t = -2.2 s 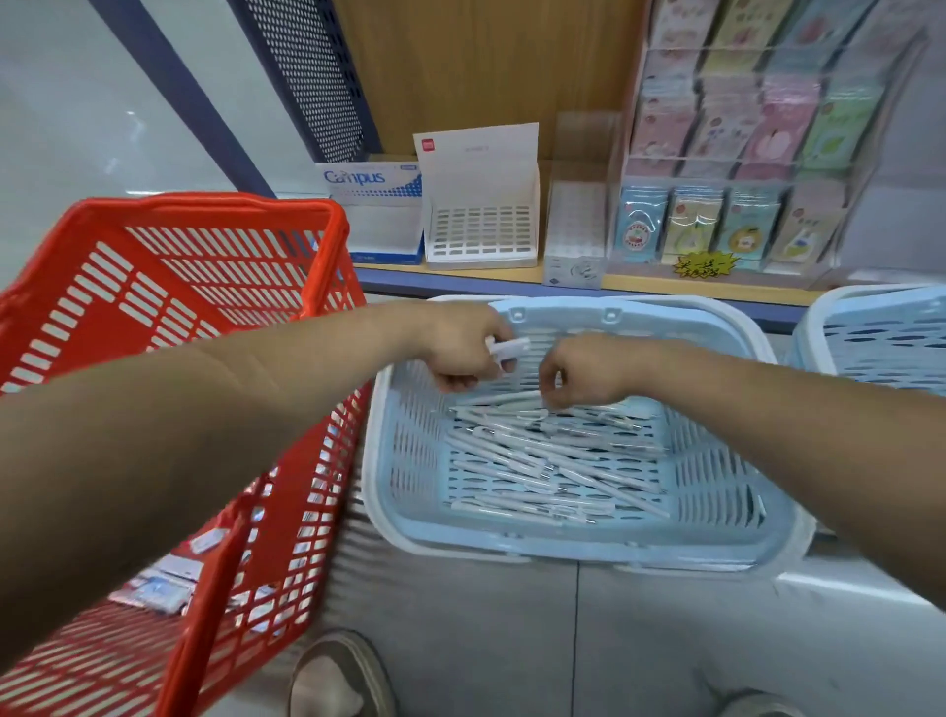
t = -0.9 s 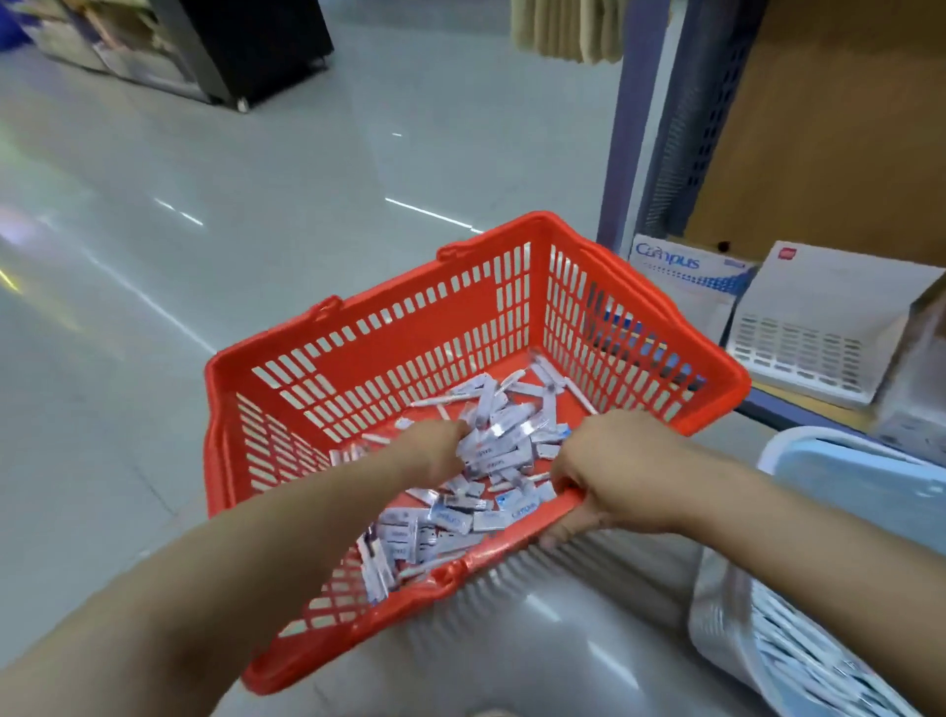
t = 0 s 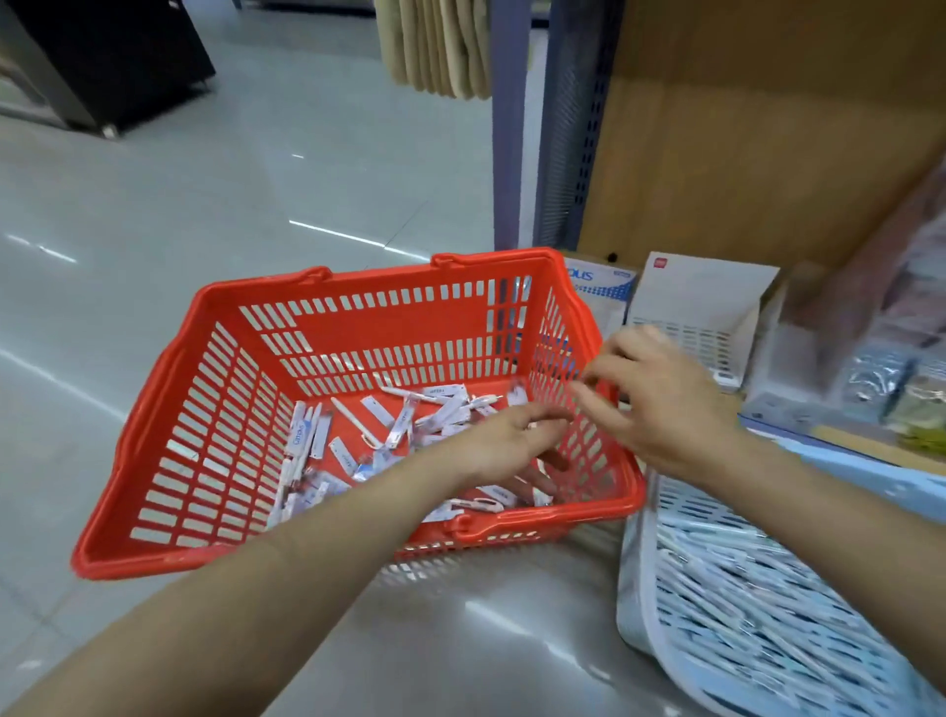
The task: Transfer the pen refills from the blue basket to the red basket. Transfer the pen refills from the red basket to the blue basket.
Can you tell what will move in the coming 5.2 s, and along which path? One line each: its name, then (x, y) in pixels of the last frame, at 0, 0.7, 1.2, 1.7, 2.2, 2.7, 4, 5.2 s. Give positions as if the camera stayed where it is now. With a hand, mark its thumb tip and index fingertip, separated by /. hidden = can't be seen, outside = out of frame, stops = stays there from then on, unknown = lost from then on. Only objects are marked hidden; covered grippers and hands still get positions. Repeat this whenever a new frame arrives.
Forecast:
red shopping basket: (377, 421) (404, 428) (436, 455) stops
light blue basket: (791, 591) (903, 611) (818, 518) stops
bunch of white pens: hidden hidden hidden hidden (462, 413) (462, 413) (479, 433) (494, 398)
left hand: (568, 424)/(575, 418) (674, 531)/(637, 430) (490, 437)/(503, 436) (424, 422)/(444, 421) (437, 422)/(429, 416) (446, 435)/(431, 430) (426, 420)/(398, 407) (454, 510)/(472, 485)
right hand: (574, 383)/(588, 389) (794, 401)/(798, 438) (570, 342)/(552, 344) (498, 424)/(495, 409) (502, 438)/(498, 441) (481, 458)/(487, 456) (472, 454)/(486, 455) (474, 420)/(489, 429)

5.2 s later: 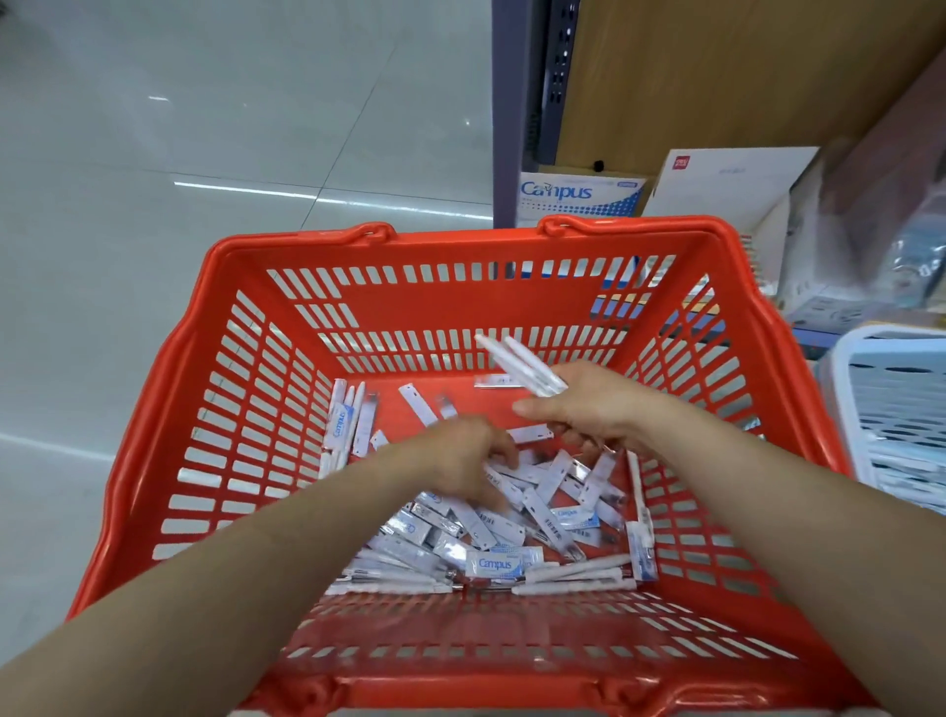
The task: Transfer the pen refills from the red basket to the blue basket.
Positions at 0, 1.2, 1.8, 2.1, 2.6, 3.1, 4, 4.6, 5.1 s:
bunch of white pens: (535, 375) (543, 436) (527, 404) (572, 389) (544, 401) (679, 365) (916, 473) hidden hidden
handful of Campus erasers: hidden hidden hidden (495, 461) (498, 396) (584, 371) outside outside outside
left hand: (508, 513)/(515, 475) (500, 547)/(532, 507) (496, 514)/(551, 494) (489, 492)/(512, 433) (517, 434)/(533, 380) (655, 404)/(656, 373) outside outside outside
right hand: (513, 406)/(531, 410) (549, 463)/(538, 457) (528, 433)/(523, 432) (570, 427)/(557, 424) (511, 420)/(502, 404) (655, 407)/(630, 398) (943, 506)/(925, 492) outside outside

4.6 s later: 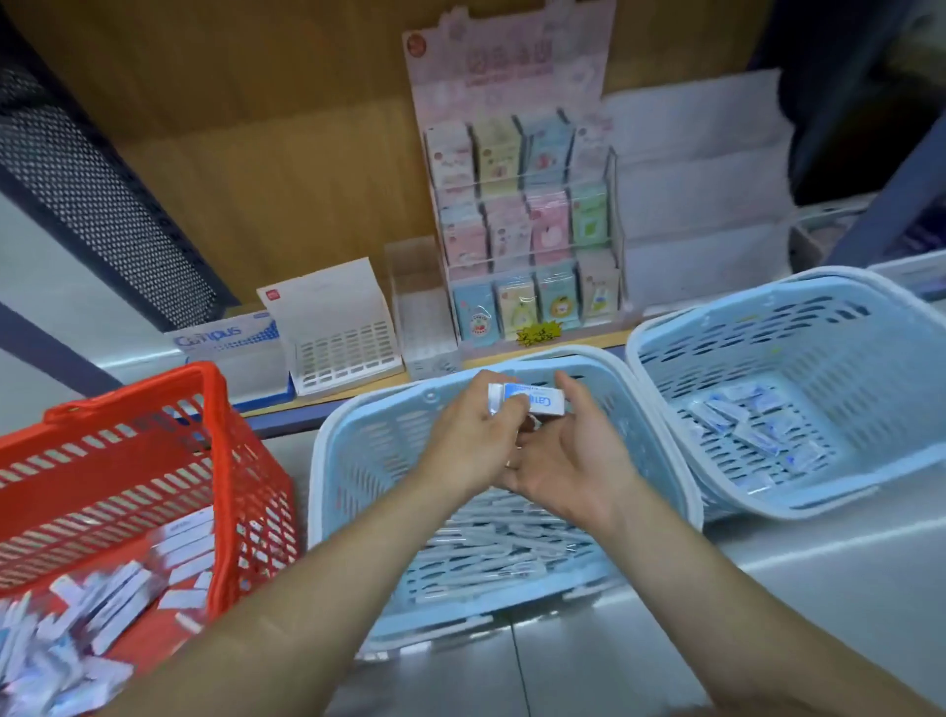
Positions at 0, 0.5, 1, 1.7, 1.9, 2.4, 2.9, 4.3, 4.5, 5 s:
handful of Campus erasers: (526, 401) (780, 385) (690, 409) hidden hidden hidden hidden hidden hidden hidden
handful of Campus erasers: hidden hidden hidden hidden hidden hidden hidden hidden (133, 647) (141, 596)
left hand: (525, 389)/(524, 389) (774, 445)/(724, 381) (735, 457)/(693, 365) (426, 360)/(439, 358) (138, 415)/(186, 411) outside (78, 640)/(89, 619) (88, 625)/(86, 593) (112, 614)/(95, 594) (103, 612)/(101, 601)
right hand: (542, 375)/(489, 391) (768, 369)/(752, 338) (701, 385)/(704, 386) (436, 291)/(407, 289) (226, 401)/(193, 396) (109, 564)/(104, 559) (99, 627)/(99, 593) (110, 691)/(90, 653) (138, 668)/(131, 622) (129, 599)/(119, 588)

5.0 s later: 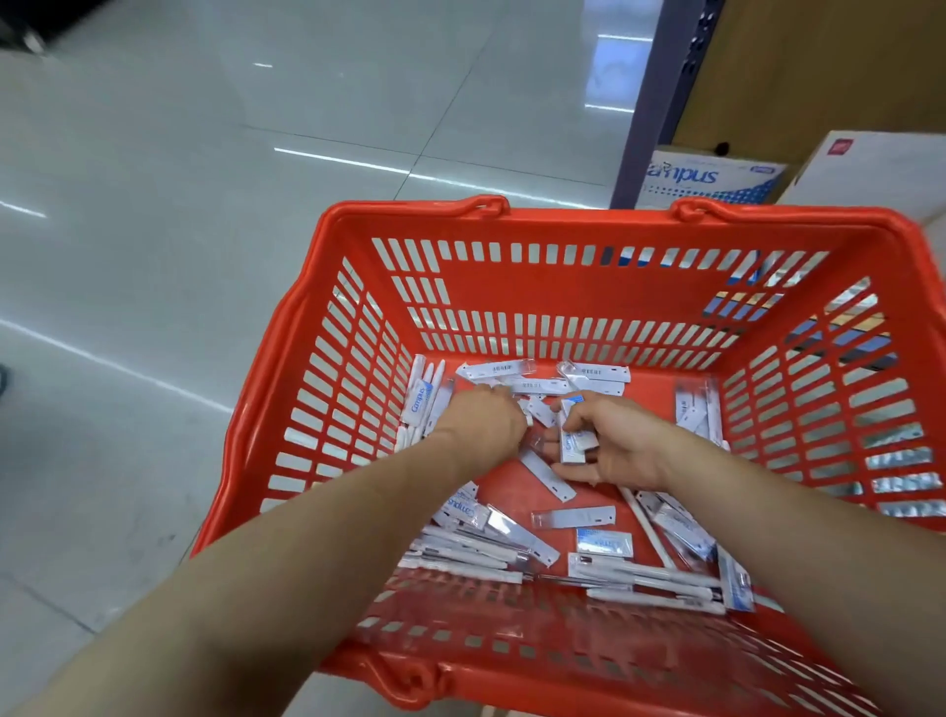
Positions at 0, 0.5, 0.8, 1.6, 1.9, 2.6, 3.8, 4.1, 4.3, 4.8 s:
handful of Campus erasers: (575, 433) (549, 412) (554, 436) (583, 415) (597, 418) (607, 418) (612, 366) (696, 321) (878, 318) outside
pair of white pens: (429, 392) hidden hidden hidden (443, 370) (424, 367) (490, 360) (605, 319) (741, 288) outside
left hand: (512, 421)/(500, 407) (502, 373)/(511, 381) (420, 429)/(451, 371) (484, 414)/(466, 380) (477, 402)/(454, 400) (426, 403)/(422, 365) (501, 354)/(498, 366) (617, 305)/(625, 319) (758, 265)/(770, 281) outside
right hand: (564, 430)/(552, 413) (525, 378)/(518, 387) (521, 406)/(522, 411) (564, 396)/(549, 386) (575, 400)/(555, 397) (576, 412)/(560, 402) (572, 384)/(567, 369) (627, 367)/(637, 350) (774, 350)/(757, 337) outside

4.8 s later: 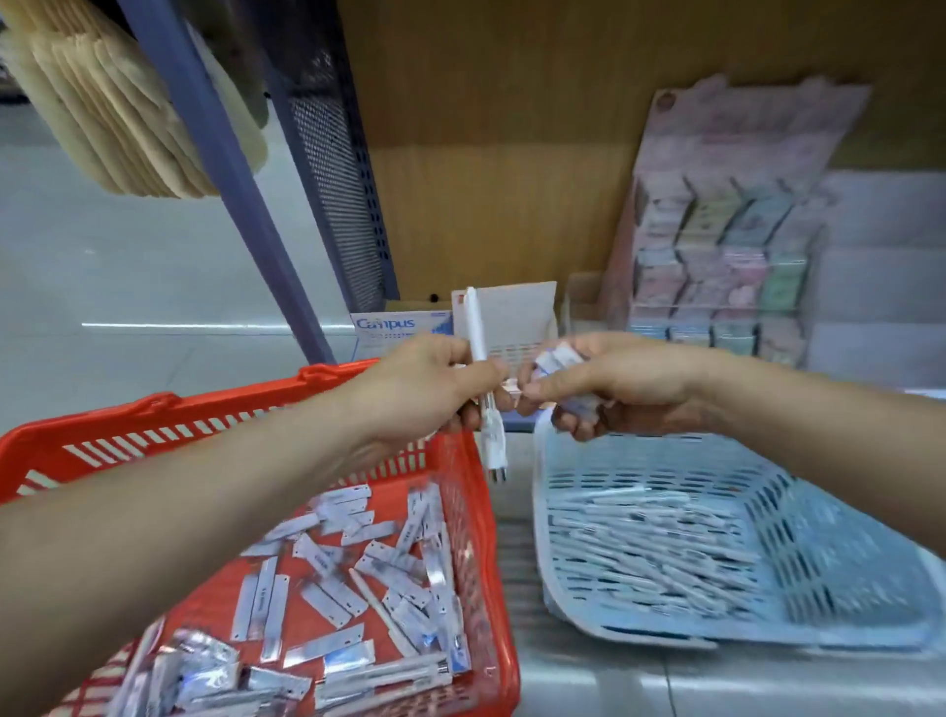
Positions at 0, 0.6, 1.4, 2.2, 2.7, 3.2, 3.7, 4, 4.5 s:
handful of Campus erasers: (565, 375) (801, 480) outside (907, 507) hidden hidden hidden hidden hidden
pair of white pens: (485, 384) (645, 540) hidden hidden hidden hidden hidden hidden hidden
left hand: (509, 363)/(513, 391) (647, 543)/(631, 520) outside (924, 442)/(896, 391) (653, 399)/(658, 388) (326, 568)/(337, 569) (338, 696)/(390, 647) (304, 656)/(349, 602) (246, 610)/(257, 626)
right hand: (527, 401)/(528, 387) (779, 446)/(745, 437) outside (942, 457)/outside (723, 408)/(702, 353) (377, 561)/(359, 519) (413, 621)/(387, 557) (403, 634)/(389, 539) (404, 586)/(381, 534)

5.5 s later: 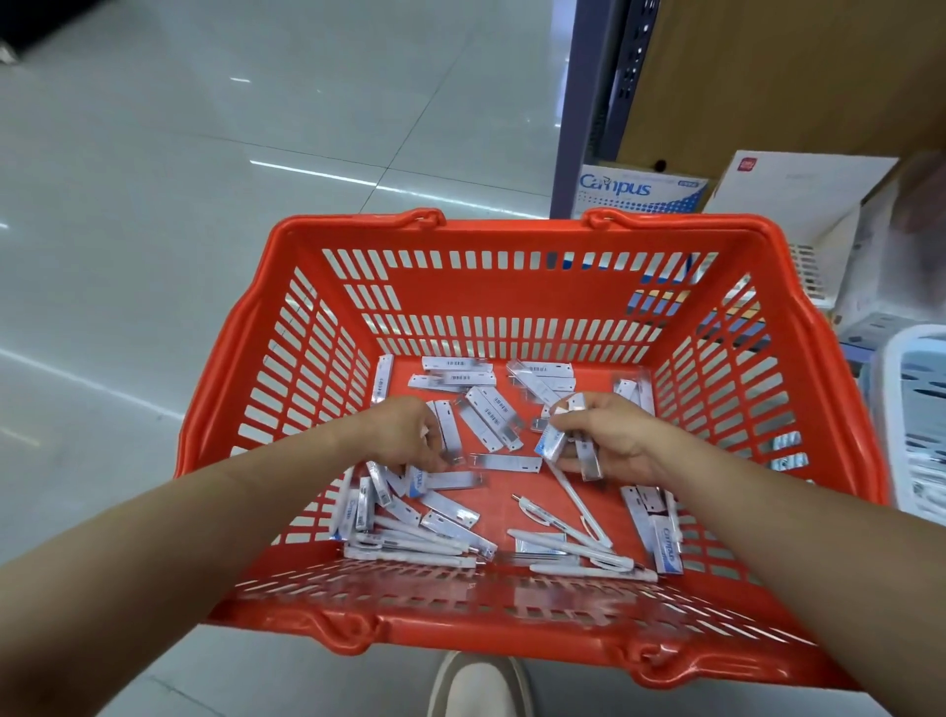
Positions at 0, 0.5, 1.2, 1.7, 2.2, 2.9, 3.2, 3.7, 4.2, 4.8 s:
handful of Campus erasers: (569, 439) (525, 436) (530, 431) (481, 440) (522, 425) (553, 324) outside outside outside outside
left hand: (444, 468)/(435, 458) (394, 484)/(415, 454) (378, 530)/(389, 494) (461, 433)/(463, 405) (450, 443)/(425, 428) (572, 316)/(576, 291) (892, 214)/outside outside outside outside
right hand: (547, 425)/(545, 415) (513, 451)/(524, 435) (516, 427)/(499, 408) (458, 444)/(458, 440) (500, 443)/(500, 428) (546, 274)/(518, 305) (909, 133)/(839, 171) outside outside outside

